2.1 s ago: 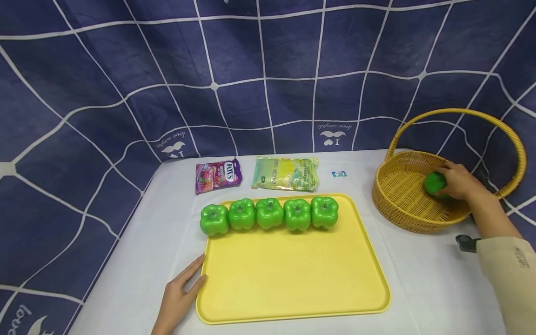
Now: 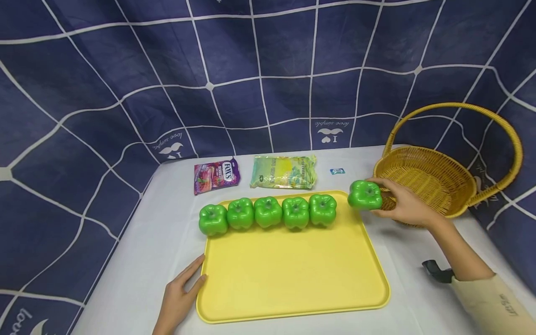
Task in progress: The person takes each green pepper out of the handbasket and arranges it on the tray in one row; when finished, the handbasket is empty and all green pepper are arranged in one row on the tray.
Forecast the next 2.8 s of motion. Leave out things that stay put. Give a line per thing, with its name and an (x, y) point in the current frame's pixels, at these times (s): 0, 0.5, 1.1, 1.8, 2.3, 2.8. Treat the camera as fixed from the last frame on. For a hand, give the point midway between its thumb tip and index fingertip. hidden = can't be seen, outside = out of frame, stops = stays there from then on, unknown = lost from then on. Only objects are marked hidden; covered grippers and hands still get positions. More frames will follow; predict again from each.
green bell pepper: (365, 195) (352, 207) stops
right hand: (370, 198) (354, 209) stops

